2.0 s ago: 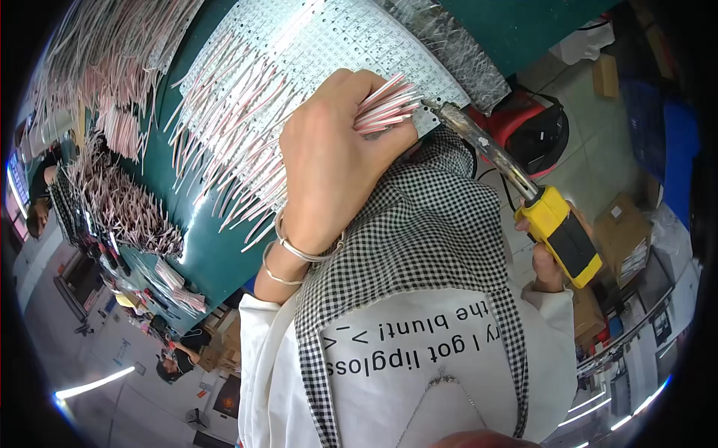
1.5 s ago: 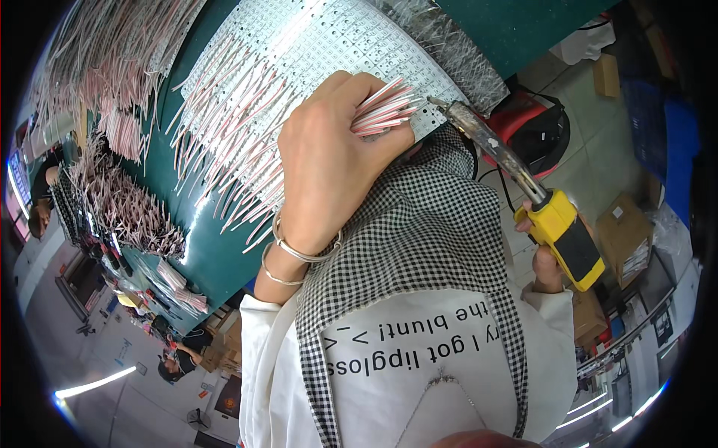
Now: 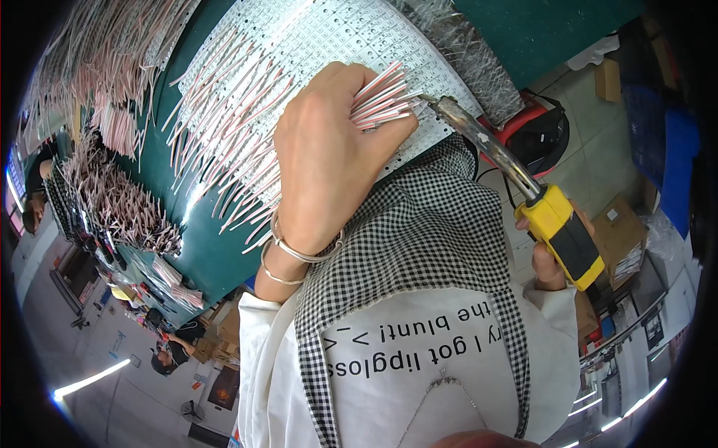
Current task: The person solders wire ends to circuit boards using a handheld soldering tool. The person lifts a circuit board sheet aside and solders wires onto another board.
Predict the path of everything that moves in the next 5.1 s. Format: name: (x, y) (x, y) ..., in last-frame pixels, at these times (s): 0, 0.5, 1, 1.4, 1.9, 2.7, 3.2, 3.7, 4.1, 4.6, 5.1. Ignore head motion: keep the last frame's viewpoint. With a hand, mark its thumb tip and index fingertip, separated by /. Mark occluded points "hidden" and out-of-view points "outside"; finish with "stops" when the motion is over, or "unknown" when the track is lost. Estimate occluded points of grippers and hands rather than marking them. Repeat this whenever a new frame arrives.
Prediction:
yellow and black soldering gun: (538, 199) (544, 203) (553, 207) (562, 205) (573, 188) (535, 169) (544, 176) (538, 174) (556, 176) (568, 164) (558, 145)
bundle of pink and white wires: (369, 103) (382, 109) (386, 108) (352, 88) (340, 74) (332, 67) (342, 70) (348, 73) (349, 68) (308, 31) (311, 32)
left hand: (392, 110)/(369, 98) (399, 117)/(387, 100) (402, 118)/(390, 95) (364, 98)/(375, 68) (368, 90)/(341, 67) (360, 83)/(333, 63) (376, 82)/(355, 59) (377, 87)/(354, 61) (375, 80)/(358, 57) (315, 33)/(322, 13) (328, 36)/(325, 23)
right hand: (516, 253)/(538, 195) (524, 248)/(539, 208) (527, 251)/(543, 210) (531, 257)/(549, 209) (548, 243)/(557, 200) (515, 223)/(533, 178) (523, 231)/(546, 174) (516, 238)/(539, 174) (533, 229)/(546, 181) (538, 223)/(550, 173) (534, 208)/(541, 157)

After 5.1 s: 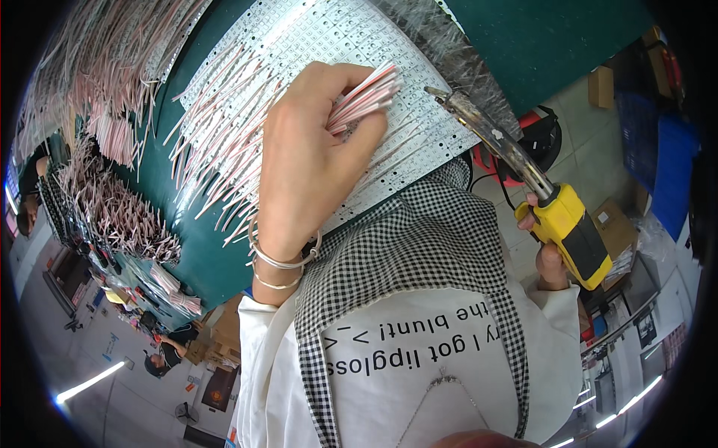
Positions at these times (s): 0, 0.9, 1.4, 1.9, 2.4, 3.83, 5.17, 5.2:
yellow and black soldering gun: (551, 199) (521, 188) (532, 194) (525, 192) (538, 195) (521, 164) (537, 170) (536, 171)
bundle of pink and white wires: (356, 104) (349, 95) (354, 101) (359, 103) (354, 101) (332, 73) (341, 75) (341, 75)
left hand: (374, 112)/(368, 93) (371, 112)/(343, 95) (382, 111)/(364, 94) (383, 116)/(365, 98) (379, 113)/(360, 92) (356, 89)/(332, 71) (369, 90)/(352, 71) (368, 91)/(351, 71)
right hand: (526, 252)/(536, 206) (501, 235)/(519, 196) (513, 240)/(528, 199) (510, 244)/(524, 188) (518, 243)/(532, 204) (512, 220)/(520, 170) (530, 220)/(523, 183) (531, 223)/(527, 181)

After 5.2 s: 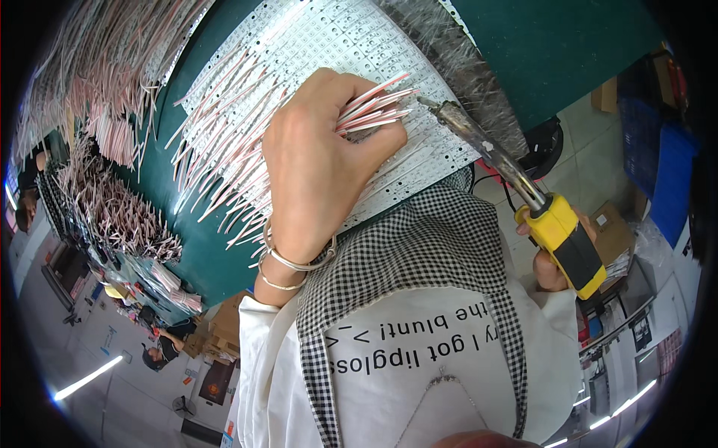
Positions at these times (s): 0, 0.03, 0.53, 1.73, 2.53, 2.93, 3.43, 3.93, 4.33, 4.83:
yellow and black soldering gun: (542, 208) (542, 209) (557, 222) (550, 218) (541, 206) (539, 208) (548, 208) (605, 209) (547, 180) (516, 156)
bundle of pink and white wires: (360, 111) (360, 111) (146, 127) (304, 94) (294, 83) (305, 88) (305, 78) (245, 65) (267, 58) (262, 49)
left hand: (389, 128)/(372, 107) (388, 129)/(371, 107) (134, 64)/(199, 53) (339, 103)/(301, 106) (326, 95)/(293, 87) (336, 93)/(306, 84) (341, 91)/(313, 72) (262, 66)/(281, 42) (295, 70)/(267, 60) (287, 57)/(262, 53)
right hand: (531, 258)/(528, 216) (531, 260)/(532, 215) (529, 278)/(542, 234) (528, 276)/(538, 246) (510, 265)/(528, 227) (516, 269)/(531, 235) (524, 268)/(539, 226) (553, 273)/(578, 230) (542, 267)/(539, 212) (502, 227)/(518, 177)

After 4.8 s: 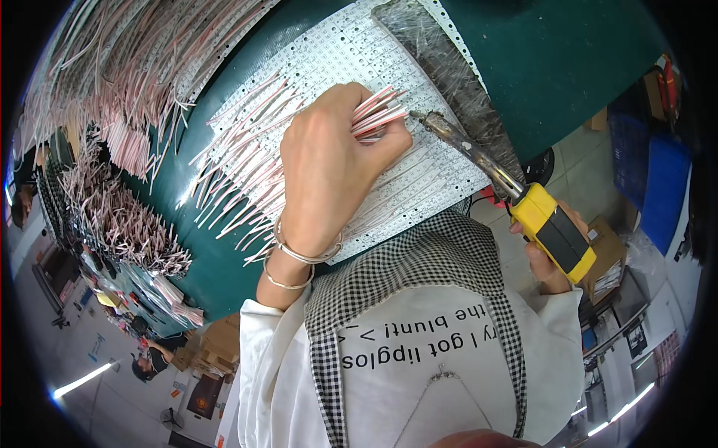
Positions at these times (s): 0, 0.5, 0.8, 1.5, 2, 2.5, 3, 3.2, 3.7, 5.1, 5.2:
yellow and black soldering gun: (523, 198) (529, 204) (525, 203) (571, 212) (540, 185) (517, 168) (524, 177) (522, 176) (535, 182) (513, 138) (509, 135)
bundle of pink and white wires: (370, 115) (373, 119) (377, 121) (359, 110) (357, 93) (349, 90) (350, 93) (351, 95) (349, 91) (331, 54) (328, 54)
left hand: (394, 129)/(367, 117) (396, 130)/(372, 115) (402, 132)/(376, 117) (371, 115)/(376, 107) (384, 101)/(364, 89) (372, 101)/(348, 88) (377, 100)/(352, 90) (379, 102)/(356, 92) (374, 98)/(353, 90) (354, 60)/(330, 62) (351, 60)/(328, 63)
right hand: (513, 243)/(524, 212) (523, 242)/(524, 219) (525, 240)/(526, 219) (542, 255)/(550, 230) (524, 236)/(533, 205) (516, 206)/(517, 186) (523, 217)/(521, 193) (525, 217)/(521, 194) (523, 229)/(525, 188) (509, 182)/(511, 156) (512, 175)/(508, 158)

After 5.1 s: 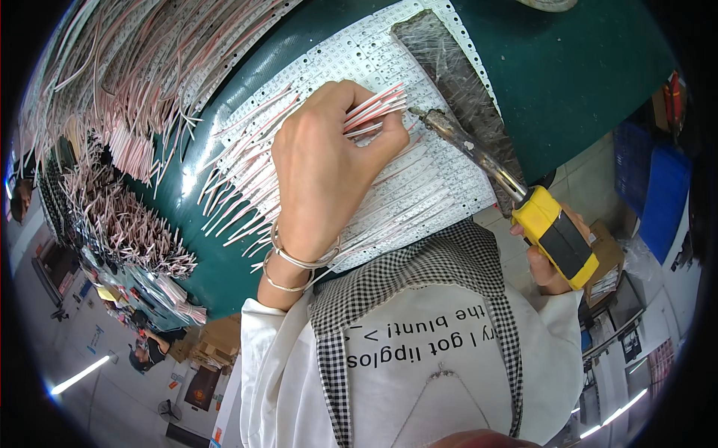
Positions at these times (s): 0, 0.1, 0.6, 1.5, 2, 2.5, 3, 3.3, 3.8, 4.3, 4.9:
yellow and black soldering gun: (527, 202) (525, 201) (522, 200) (524, 207) (549, 219) (547, 202) (530, 181) (518, 174) (524, 184) (516, 183) (591, 183)
bundle of pink and white wires: (366, 112) (362, 112) (365, 113) (371, 117) (361, 126) (340, 101) (344, 88) (340, 83) (340, 93) (340, 93) (291, 56)
right hand: (518, 245)/(523, 216) (522, 244)/(520, 219) (507, 243)/(520, 210) (520, 251)/(520, 223) (542, 269)/(538, 225) (536, 265)/(545, 207) (533, 236)/(539, 191) (524, 224)/(519, 197) (511, 233)/(517, 205) (514, 229)/(516, 199) (555, 234)/(565, 201)

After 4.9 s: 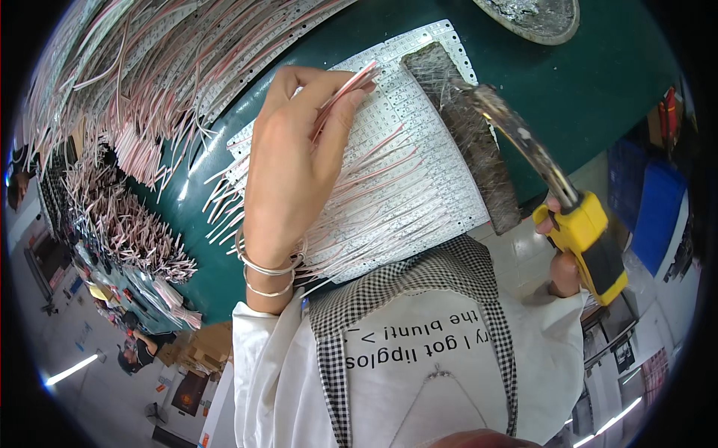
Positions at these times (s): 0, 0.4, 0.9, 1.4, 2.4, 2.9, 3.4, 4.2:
yellow and black soldering gun: (572, 207) (530, 183) (508, 170) (514, 176) (567, 192) (532, 160) (497, 140) (497, 154)
bundle of pink and white wires: (337, 97) (356, 104) (349, 98) (350, 100) (328, 94) (323, 86) (317, 82) (318, 90)
left hand: (357, 101)/(360, 82) (380, 108)/(362, 107) (366, 103)/(349, 104) (372, 106)/(352, 104) (337, 87)/(343, 76) (347, 89)/(330, 88) (334, 86)/(316, 84) (336, 95)/(319, 88)
right hand: (540, 249)/(549, 222) (530, 241)/(532, 197) (510, 218)/(511, 190) (515, 229)/(516, 195) (546, 245)/(554, 217) (519, 221)/(528, 177) (499, 202)/(505, 153) (497, 213)/(503, 168)

